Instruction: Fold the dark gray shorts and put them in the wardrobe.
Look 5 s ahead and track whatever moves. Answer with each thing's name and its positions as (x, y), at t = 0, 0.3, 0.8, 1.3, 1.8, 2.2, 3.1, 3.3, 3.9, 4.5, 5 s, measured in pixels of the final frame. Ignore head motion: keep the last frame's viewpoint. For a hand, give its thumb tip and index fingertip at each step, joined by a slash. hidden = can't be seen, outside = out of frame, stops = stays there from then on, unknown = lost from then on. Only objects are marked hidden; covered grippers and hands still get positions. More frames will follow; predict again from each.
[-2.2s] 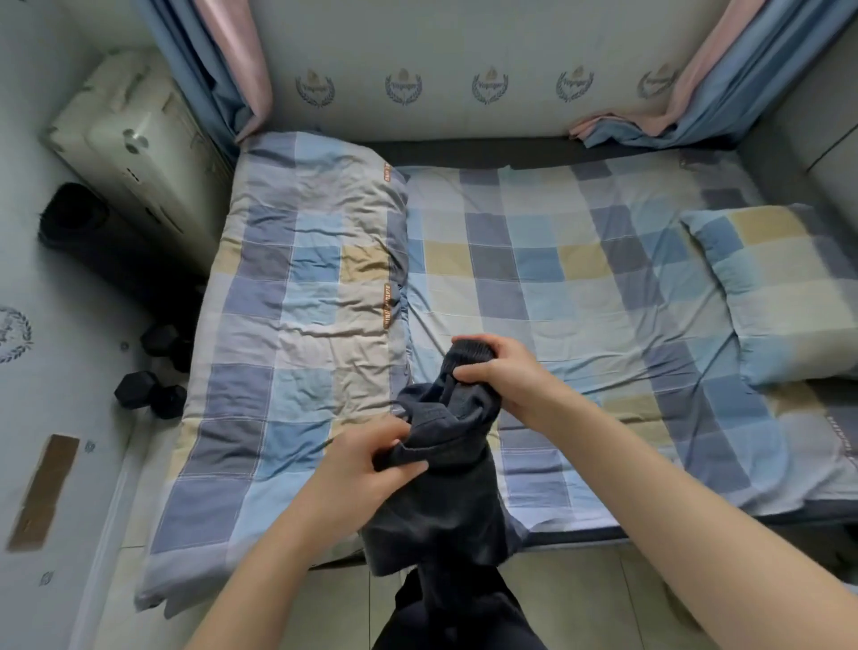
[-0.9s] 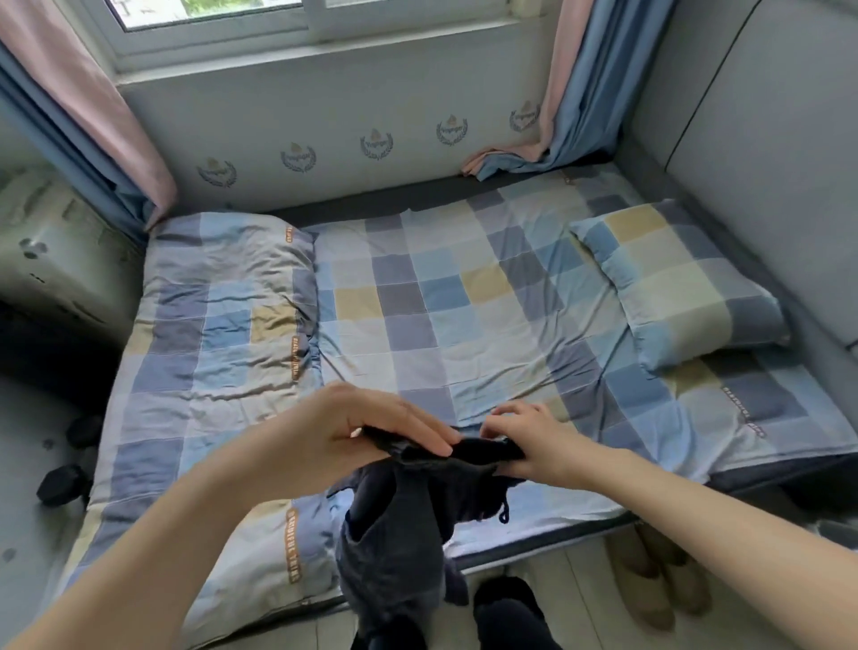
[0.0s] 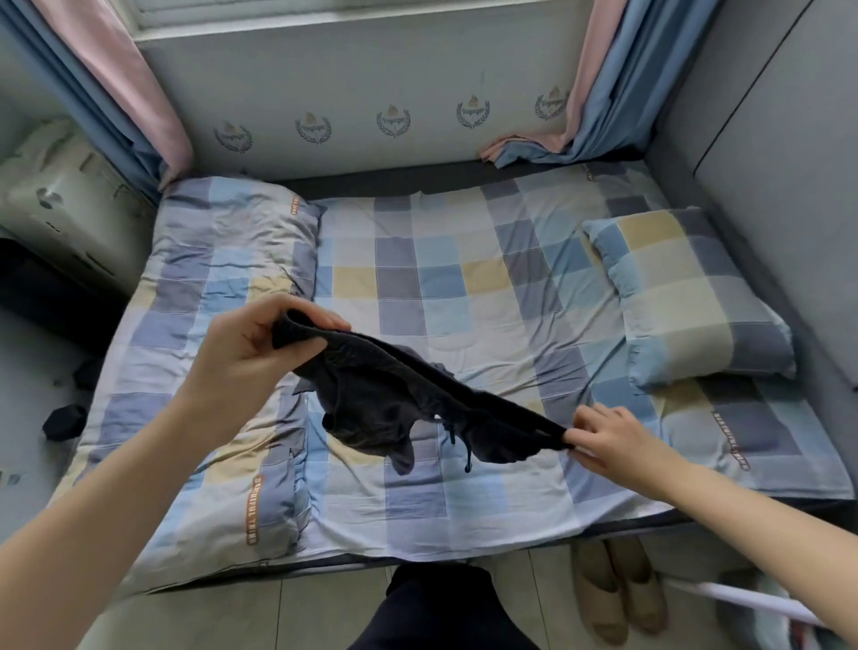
dark gray cargo shorts: (409, 402) (389, 406) (445, 390) (458, 404) (466, 413) (460, 403) (420, 462) (427, 438) (434, 446) (420, 385) (420, 380)
left hand: (338, 347)/(328, 328) (289, 324)/(283, 305) (283, 349)/(296, 328) (300, 386)/(322, 378) (316, 387)/(342, 388) (313, 400)/(319, 387) (248, 438)/(274, 428) (295, 387)/(309, 386) (358, 360)/(356, 360) (349, 418)/(334, 403) (398, 467)/(401, 469)
right hand: (575, 458)/(567, 436) (586, 377)/(586, 365) (566, 306)/(571, 282) (566, 361)/(573, 350) (584, 341)/(587, 330) (572, 341)/(578, 330) (581, 440)/(567, 425) (557, 371)/(543, 373) (490, 345)/(493, 348) (509, 386)/(514, 386) (436, 451)/(434, 452)

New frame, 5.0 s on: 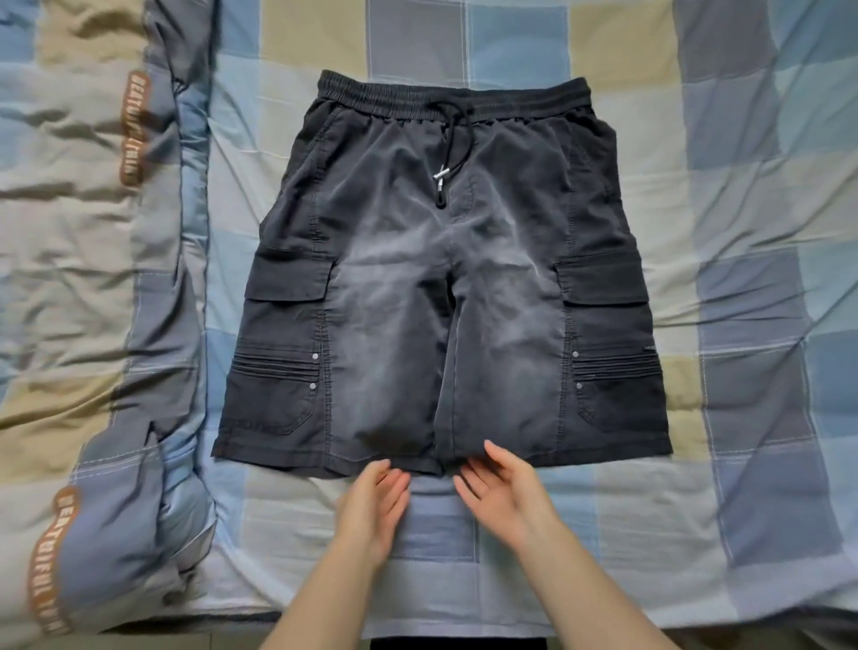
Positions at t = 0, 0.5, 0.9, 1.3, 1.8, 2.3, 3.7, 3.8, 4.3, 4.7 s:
dark gray cargo shorts: (449, 281) (453, 289) (454, 288) (466, 293) (452, 292) (456, 302) (397, 313) (388, 316) (388, 313) (369, 265)
left hand: (392, 465)/(398, 466) (418, 559)/(400, 565) (490, 507)/(494, 430) (496, 498)/(514, 441) (693, 410)/(713, 375) (680, 402)/(676, 427) (246, 356)/(238, 351) (237, 366)/(228, 363) (250, 374)/(227, 361) (262, 370)/(256, 359)
right hand: (474, 449)/(469, 446) (508, 552)/(510, 556) (642, 412)/(667, 411) (716, 483)/(725, 494) (648, 238)/(652, 239) (623, 172)/(635, 172) (361, 67)/(344, 63) (358, 87)/(343, 87) (328, 130)/(347, 68) (269, 43)/outside

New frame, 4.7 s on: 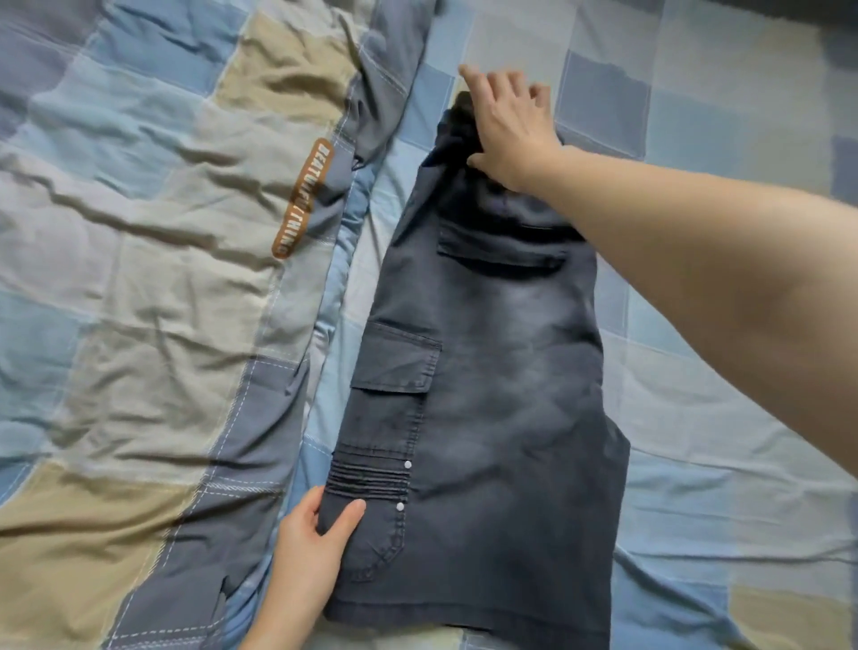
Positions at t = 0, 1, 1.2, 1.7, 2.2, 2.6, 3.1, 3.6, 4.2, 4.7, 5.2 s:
dark gray cargo shorts: (483, 389) (495, 447) (482, 465) (484, 453) (488, 466) (476, 447) (477, 449) (473, 444) (477, 440) (490, 369) (497, 380)
left hand: (359, 510)/(359, 497) outside/(342, 640) outside (606, 562)/(574, 493) (625, 558)/(591, 524) (481, 562)/(486, 550) (299, 531)/(359, 533) (351, 553)/(389, 545) (304, 582)/(396, 557) (368, 474)/(351, 448) (301, 429)/(380, 413)
right hand: (476, 156)/(476, 75) outside/(614, 647) outside (626, 515)/(639, 525) (620, 522)/(598, 511) (556, 595)/(515, 566) (634, 573)/(580, 552) (585, 590)/(529, 575) (593, 593)/(520, 578) (597, 500)/(591, 509) (668, 474)/(606, 436)

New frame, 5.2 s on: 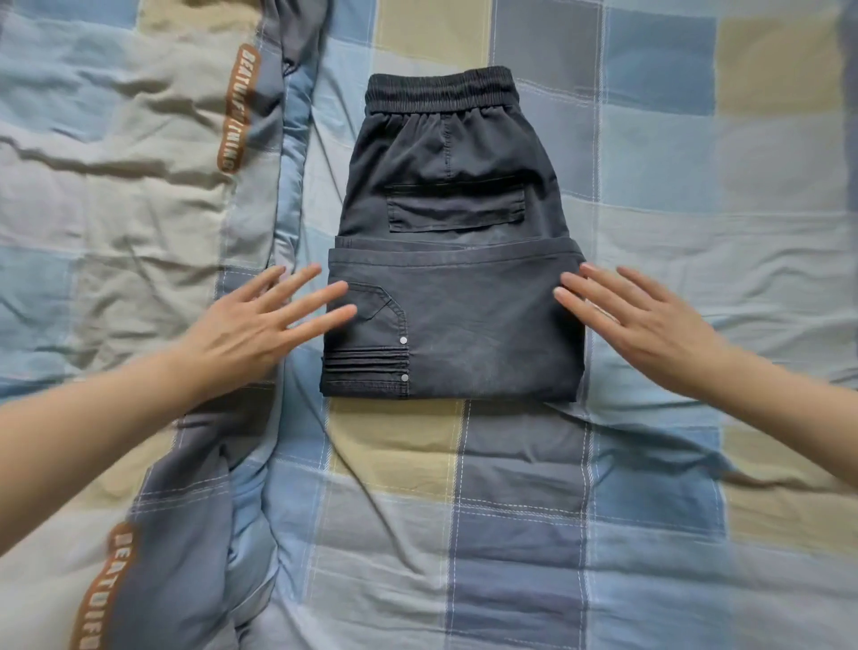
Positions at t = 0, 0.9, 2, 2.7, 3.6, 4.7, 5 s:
dark gray cargo shorts: (453, 255) (469, 308) (488, 333) (491, 331) (610, 428) hidden hidden
left hand: (270, 320)/(342, 299) (356, 355)/(409, 360) (411, 338)/(360, 308) (426, 348)/(400, 285) (500, 451)/(458, 377) unknown
right hand: (629, 312)/(567, 289) (602, 348)/(538, 342) (589, 295)/(606, 291) (549, 332)/(574, 268) (713, 426)/(729, 343) unknown

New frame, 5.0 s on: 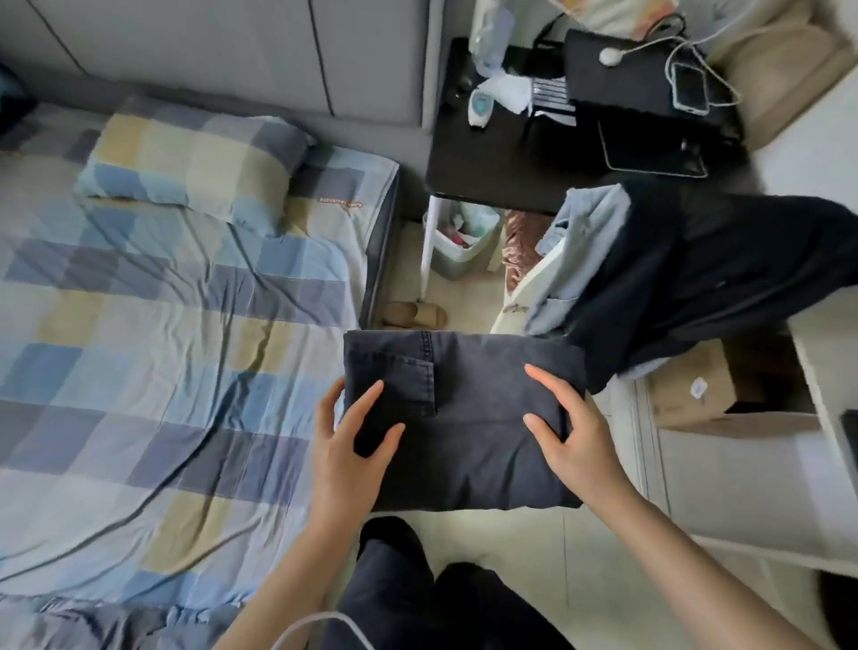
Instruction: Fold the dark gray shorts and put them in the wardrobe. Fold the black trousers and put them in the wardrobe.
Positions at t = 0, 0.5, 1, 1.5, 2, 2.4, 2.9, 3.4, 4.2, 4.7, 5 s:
dark gray cargo shorts: (465, 421) (719, 499) (830, 479) outside outside outside stops
black trousers: (704, 268) (704, 268) (704, 268) (704, 268) (704, 268) (704, 268) (704, 268) (704, 268) (679, 252) (748, 184) (842, 175)
left hand: (399, 430)/(383, 384) (716, 481)/(730, 434) (856, 408)/outside outside outside outside outside (822, 217)/(854, 200) (620, 192)/(597, 193) (721, 97)/(732, 92) (827, 57)/(834, 41)
right hand: (526, 418)/(526, 371) outside outside outside outside outside outside outside (777, 193)/(785, 205) outside outside

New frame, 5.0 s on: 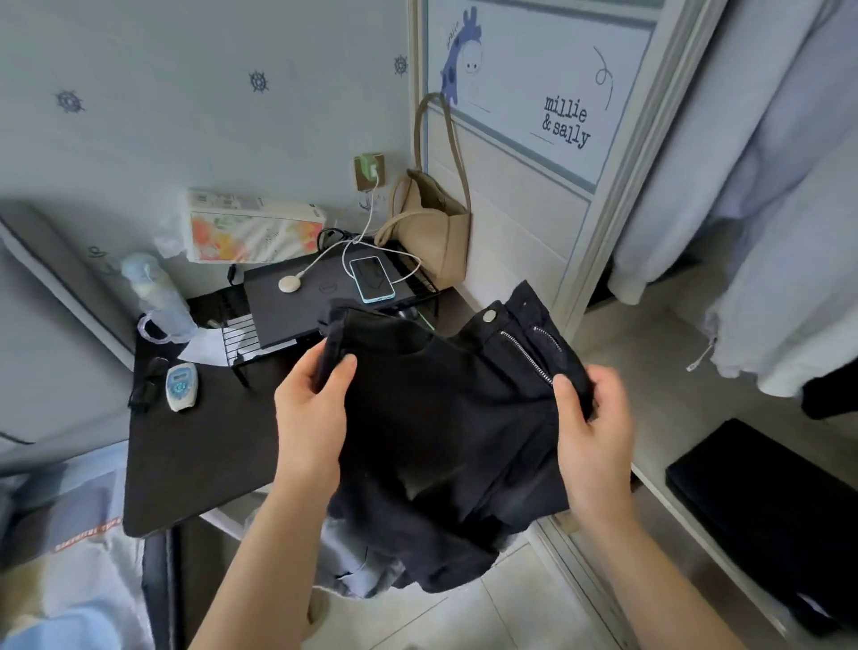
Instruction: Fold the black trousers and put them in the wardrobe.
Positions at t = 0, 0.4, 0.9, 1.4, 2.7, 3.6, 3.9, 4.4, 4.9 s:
black trousers: (442, 442) (414, 466) (256, 641) outside outside outside outside outside outside
left hand: (352, 356)/(352, 336) (419, 491)/(357, 462) unknown
right hand: (561, 378)/(564, 375) (580, 564)/(595, 570) outside outside outside outside unknown

